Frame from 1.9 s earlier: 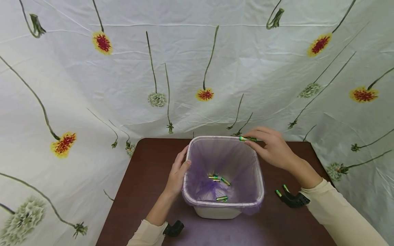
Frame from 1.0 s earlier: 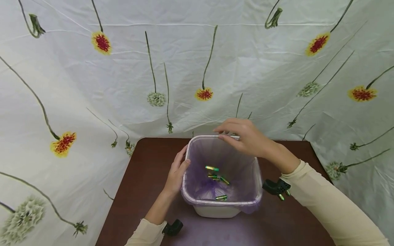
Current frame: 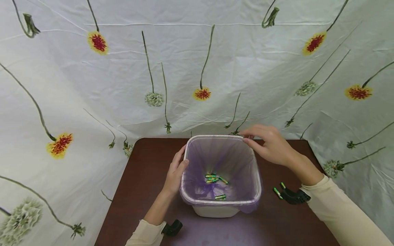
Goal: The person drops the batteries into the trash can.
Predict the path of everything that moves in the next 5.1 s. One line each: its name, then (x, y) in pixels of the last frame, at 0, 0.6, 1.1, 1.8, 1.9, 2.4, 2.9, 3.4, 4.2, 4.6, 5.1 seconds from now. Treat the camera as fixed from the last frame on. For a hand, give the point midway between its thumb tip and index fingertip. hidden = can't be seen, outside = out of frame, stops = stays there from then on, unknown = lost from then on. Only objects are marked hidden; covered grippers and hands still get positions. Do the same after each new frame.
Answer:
green and gold battery: (278, 193) (278, 193) (278, 193) (278, 193) (278, 193) (278, 193) (278, 193) (278, 192) (284, 188) (285, 182) (283, 171)
right hand: (235, 139) (249, 143) (258, 146) (267, 157) (268, 159) (269, 171) (271, 191) (269, 193) (277, 189) (277, 182) (275, 171)

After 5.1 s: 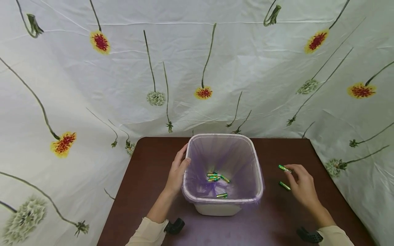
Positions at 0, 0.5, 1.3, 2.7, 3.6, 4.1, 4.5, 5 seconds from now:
green and gold battery: (285, 169) (271, 156) (247, 145) (222, 185) stops
right hand: (277, 170) (264, 157) (239, 146) (223, 144) (263, 151) (275, 160) (278, 172) (279, 186)

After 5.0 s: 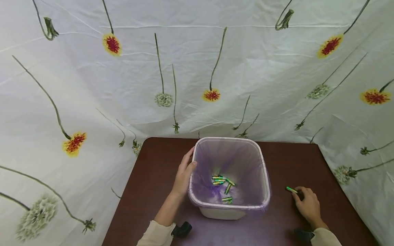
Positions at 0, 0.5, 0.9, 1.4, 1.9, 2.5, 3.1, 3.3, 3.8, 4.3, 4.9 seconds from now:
green and gold battery: (292, 191) (292, 191) (293, 189) (291, 178) (292, 172) (289, 160) (274, 149) (266, 147) (245, 146) (219, 175) (219, 192)
right hand: (286, 191) (285, 191) (285, 190) (284, 180) (284, 173) (282, 161) (267, 150) (259, 148) (239, 147) (228, 143) (240, 145)

